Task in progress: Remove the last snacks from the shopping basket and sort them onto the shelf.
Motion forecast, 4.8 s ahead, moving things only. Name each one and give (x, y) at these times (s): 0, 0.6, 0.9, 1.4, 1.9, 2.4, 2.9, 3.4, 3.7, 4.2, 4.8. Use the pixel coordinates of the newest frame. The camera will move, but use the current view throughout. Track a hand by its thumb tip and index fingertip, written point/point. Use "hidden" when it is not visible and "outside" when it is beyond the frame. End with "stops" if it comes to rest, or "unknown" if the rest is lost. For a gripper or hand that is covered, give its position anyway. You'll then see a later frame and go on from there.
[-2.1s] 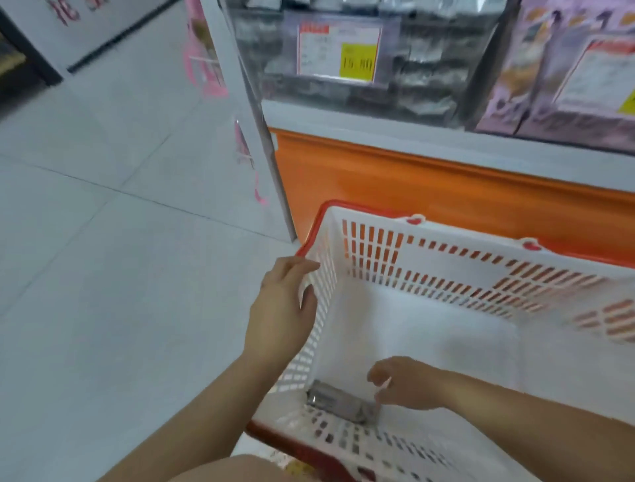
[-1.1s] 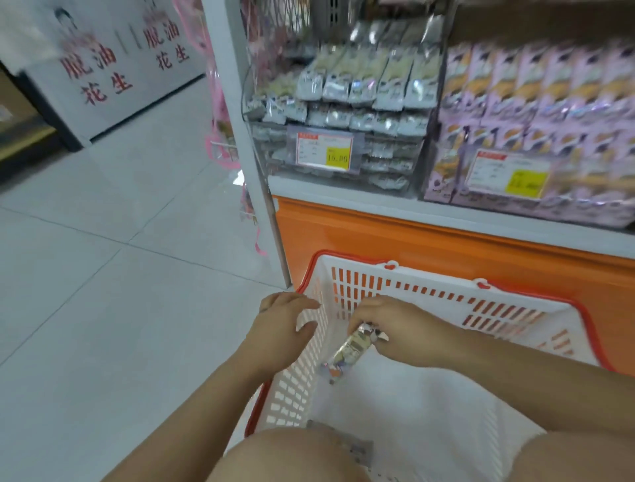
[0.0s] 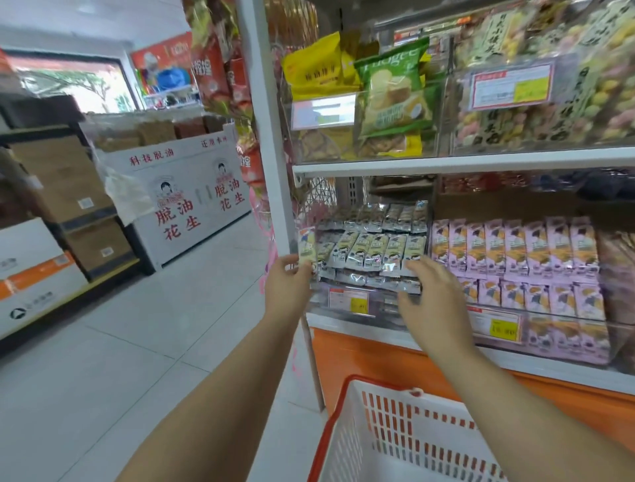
silver and pale green snack bar packet: (308, 249) (327, 242) hidden hidden hidden hidden hidden hidden hidden hidden hidden
silver and pale green snack bar packet: outside outside outside outside outside outside (365, 426) (317, 313) (299, 293) (316, 238) hidden
left hand: (307, 260)/(301, 254) (322, 243)/(323, 246) (315, 251)/(313, 241) (323, 428)/(332, 410) (320, 465)/(339, 449) (322, 465)/(342, 454) (338, 398)/(352, 390) (308, 315)/(324, 311) (295, 294)/(308, 286) (303, 234)/(304, 229) (346, 251)/(347, 235)
right hand: (399, 290)/(404, 258) (398, 298)/(408, 260) (396, 293)/(390, 266) (385, 424)/(375, 420) outside outside (388, 407)/(374, 391) (329, 334)/(310, 310) (329, 318)/(303, 283) (400, 293)/(401, 252) (384, 290)/(384, 253)

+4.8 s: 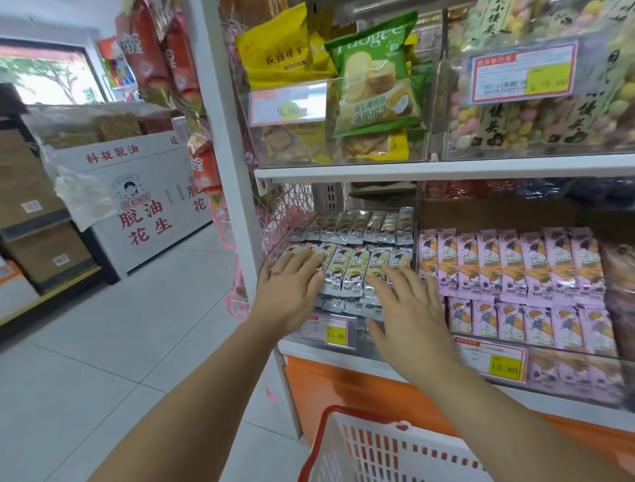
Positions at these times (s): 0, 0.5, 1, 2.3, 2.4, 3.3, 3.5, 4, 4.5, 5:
left hand: (321, 272)/(323, 250) (329, 264)/(330, 238) (318, 263)/(321, 241) (374, 238)/(370, 229) (373, 241)/(374, 227) (336, 230)/(340, 221) (336, 231)/(334, 219) (337, 230)/(334, 218) (331, 228)/(336, 214) (334, 227)/(339, 213)
right hand: (365, 318)/(365, 273) (342, 276)/(355, 236) (319, 284)/(341, 243) (384, 248)/(392, 222) (389, 247)/(396, 239) (347, 242)/(355, 224) (337, 235)/(344, 218) (333, 233)/(341, 221) (334, 234)/(334, 219) (356, 228)/(358, 223)

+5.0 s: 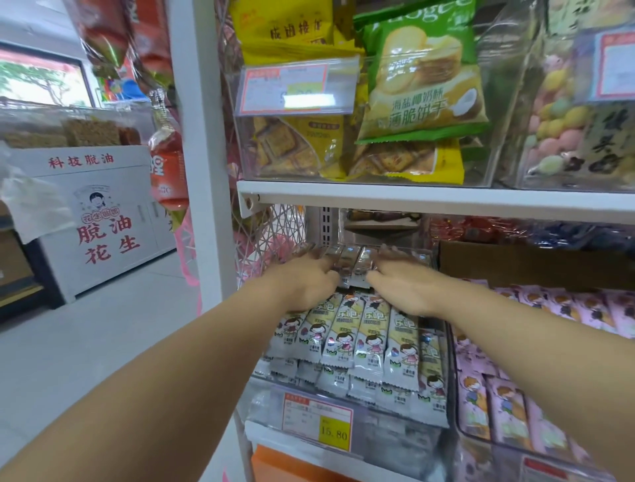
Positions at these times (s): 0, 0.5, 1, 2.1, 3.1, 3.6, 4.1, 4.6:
left hand: (336, 266)/(340, 249) (365, 274)/(367, 255) (376, 367)/(360, 302) (615, 436)/(607, 404) (566, 386)/(549, 340) outside outside outside
right hand: (364, 270)/(364, 262) (372, 301)/(376, 256) (380, 385)/(386, 294) (628, 421)/(594, 373) (600, 380)/(589, 320) outside outside outside

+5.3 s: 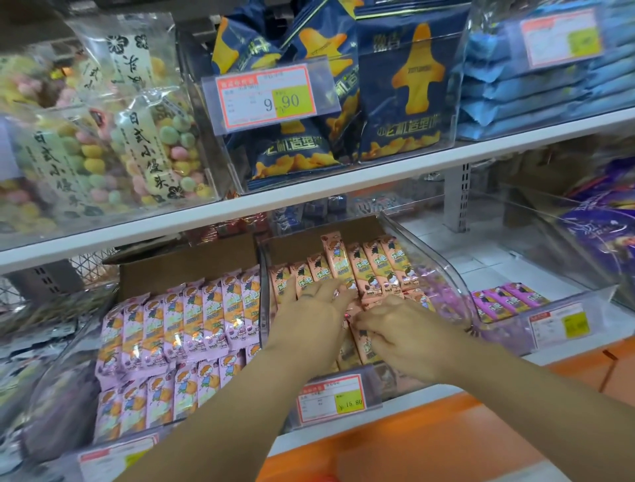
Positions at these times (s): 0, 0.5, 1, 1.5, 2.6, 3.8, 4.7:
left hand: (339, 314)/(357, 275) (340, 306)/(347, 267) (352, 302)/(349, 268) (377, 294)/(375, 260) (430, 314)/(429, 302) (350, 297)/(346, 260) (336, 294)/(342, 249)
right hand: (369, 329)/(354, 330) (358, 290)/(345, 255) (362, 278)/(365, 245) (462, 236)/(444, 228) (459, 292)/(442, 257) (379, 288)/(351, 253) (384, 296)/(352, 257)

